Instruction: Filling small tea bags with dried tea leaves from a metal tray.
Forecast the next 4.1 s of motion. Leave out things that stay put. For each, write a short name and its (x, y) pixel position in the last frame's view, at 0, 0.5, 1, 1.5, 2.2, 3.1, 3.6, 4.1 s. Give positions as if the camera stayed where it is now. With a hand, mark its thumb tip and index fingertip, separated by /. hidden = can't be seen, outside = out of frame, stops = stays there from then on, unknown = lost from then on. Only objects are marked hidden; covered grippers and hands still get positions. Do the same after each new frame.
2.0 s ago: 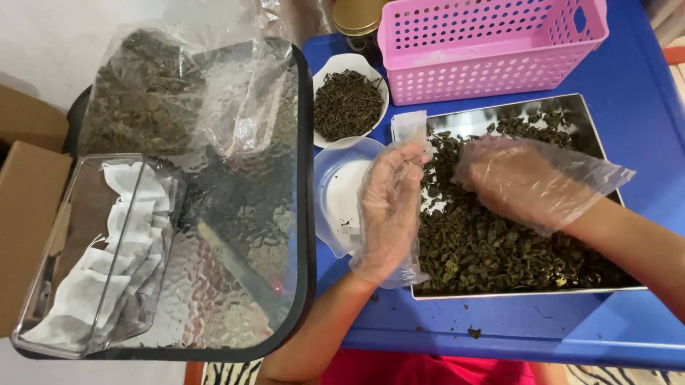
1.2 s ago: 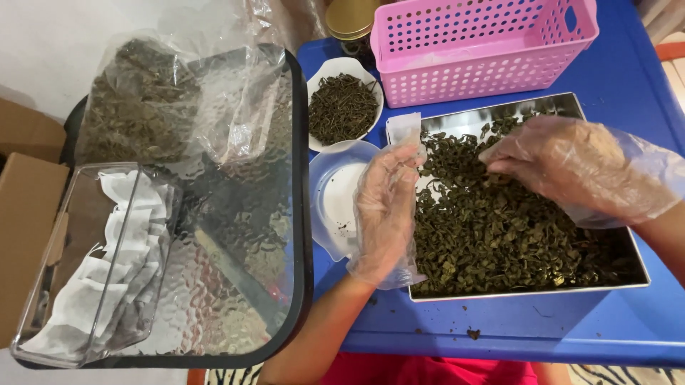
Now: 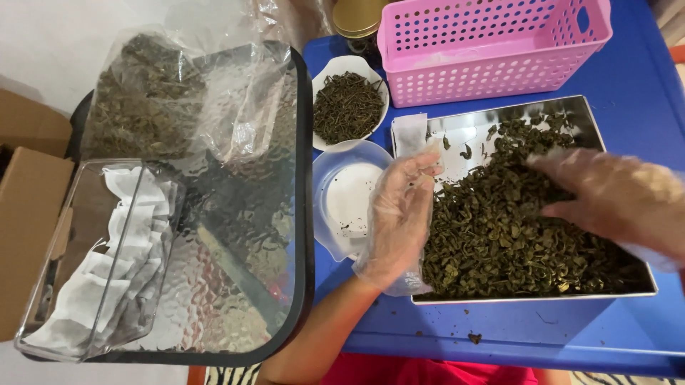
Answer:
loose dried green tea leaves: (508, 225) (520, 222) (507, 218) (495, 211) (501, 213) (504, 214) (512, 215) (513, 215)
left hand: (430, 181)/(437, 161) (488, 228)/(483, 175) (488, 264)/(459, 180) (487, 259)/(462, 184) (485, 260)/(461, 184) (485, 260)/(462, 184) (475, 243)/(482, 189) (497, 248)/(499, 191)
right hand: (541, 209)/(526, 168) (564, 178)/(527, 152) (546, 263)/(514, 173) (532, 217)/(507, 201) (525, 200)/(512, 190) (517, 194)/(510, 194) (583, 195)/(530, 202) (552, 185)/(512, 182)

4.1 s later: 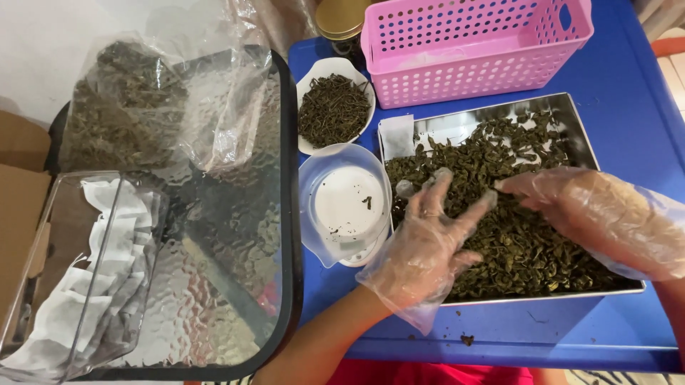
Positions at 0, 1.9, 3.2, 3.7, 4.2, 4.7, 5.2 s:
loose dried green tea leaves: (503, 219) (496, 225) (488, 219) (488, 220) (484, 216) (499, 224) (499, 224)
thin dried tea stem: hidden hidden hidden hidden hidden (492, 195) (359, 89)
left hand: (488, 252)/(489, 194) (446, 217)/(447, 179) (363, 270)/(402, 196) (425, 214)/(439, 185) (425, 226)/(442, 184) (423, 219)/(444, 190) (436, 235)/(443, 184)
right hand: (541, 188)/(502, 184) (442, 97)/(386, 78) (533, 184)/(499, 170) (519, 194)/(485, 177) (493, 216)/(488, 217) (503, 199)/(494, 199) (371, 96)/(384, 116)

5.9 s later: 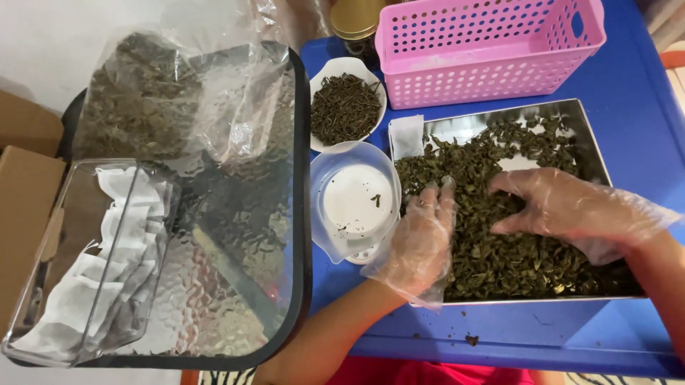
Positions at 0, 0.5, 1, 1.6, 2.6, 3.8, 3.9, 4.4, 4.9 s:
loose dried green tea leaves: (492, 216) (505, 215) (503, 215) (499, 219) (507, 218) (504, 219) stops
left hand: (434, 238)/(447, 183) (446, 222)/(462, 171) (442, 206)/(462, 177) (443, 219)/(463, 178) (451, 216)/(464, 186) (463, 227)/(455, 179) (441, 225)/(456, 182) (457, 212)/(467, 188) (445, 219)/(462, 178)
right hand: (498, 232)/(488, 185) (545, 199)/(515, 175) (534, 181)/(516, 167) (486, 210)/(485, 201) (515, 186)/(504, 177) (507, 221)/(491, 191) (505, 220)/(490, 197) (533, 190)/(506, 177) (494, 204)/(480, 181)

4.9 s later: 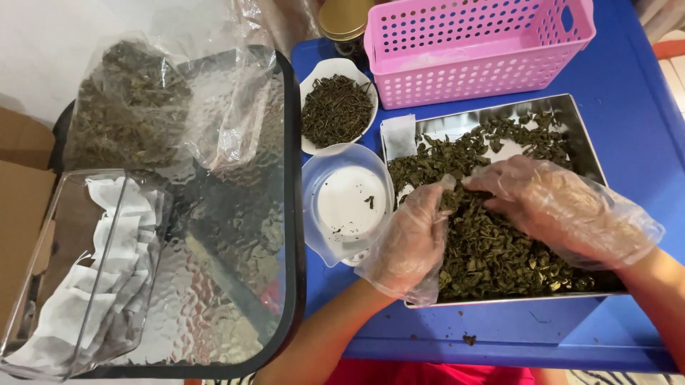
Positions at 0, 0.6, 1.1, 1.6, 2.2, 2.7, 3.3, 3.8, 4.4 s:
loose dried green tea leaves: (492, 216) (494, 216) (493, 217) (492, 216) (490, 215) (493, 199) (496, 221) (491, 199) (495, 215)
left hand: (439, 218)/(453, 177) (439, 221)/(457, 184) (439, 221)/(459, 191) (433, 222)/(455, 191) (441, 200)/(453, 203) (441, 198)/(450, 196) (429, 222)/(449, 196) (437, 207)/(451, 196) (433, 226)/(456, 198)
right hand: (487, 202)/(472, 180) (485, 200)/(479, 195) (489, 206)/(479, 194) (530, 202)/(494, 186) (533, 211)/(495, 184) (489, 241)/(468, 226) (494, 218)/(487, 218) (508, 232)/(468, 228) (508, 192)/(497, 174)

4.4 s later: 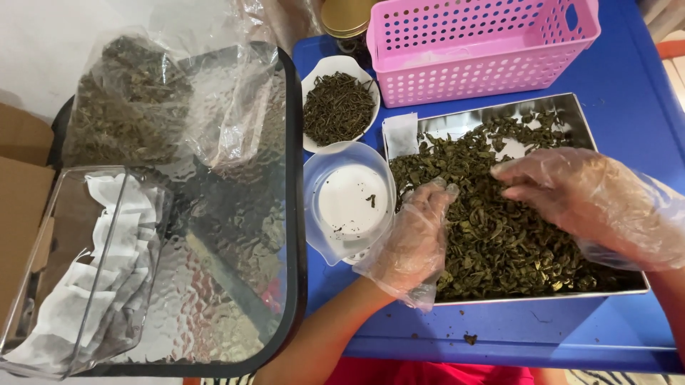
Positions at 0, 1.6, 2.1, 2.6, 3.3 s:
loose dried green tea leaves: (496, 214) (493, 197) (488, 207) (491, 199) (494, 210)
left hand: (433, 225)/(456, 197) (437, 232)/(459, 207) (440, 226)/(459, 211) (435, 228)/(452, 212) (459, 231)/(462, 201)
right hand: (509, 191)/(498, 173) (510, 262)/(470, 241) (538, 214)/(495, 212) (511, 237)/(483, 205) (546, 208)/(511, 183)

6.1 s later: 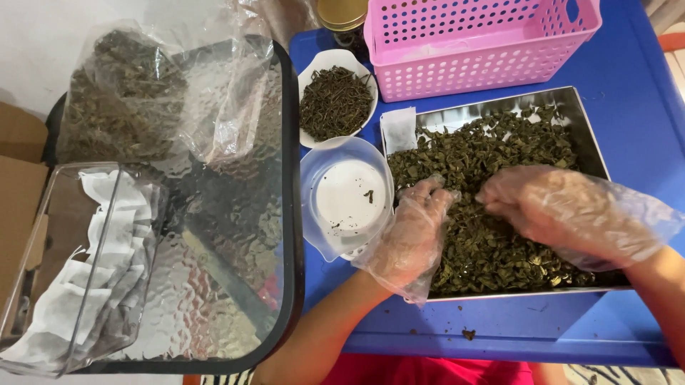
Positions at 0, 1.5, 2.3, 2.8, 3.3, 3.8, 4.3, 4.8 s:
loose dried green tea leaves: (492, 209) (490, 213) (502, 219) (502, 219) (494, 210) (501, 198) stops
left hand: (431, 219)/(450, 201) (448, 193)/(462, 176) (458, 214)/(466, 195) (477, 255)/(452, 180) (427, 224)/(446, 195) (474, 268)/(471, 184) (452, 226)/(473, 190) (460, 203)/(465, 188)
right hand: (495, 201)/(491, 203) (481, 207)/(477, 202) (375, 103)/(391, 122) (528, 160)/(487, 141) (497, 210)/(486, 173) (546, 259)/(515, 214) (505, 213)/(496, 182) (528, 187)/(502, 168)

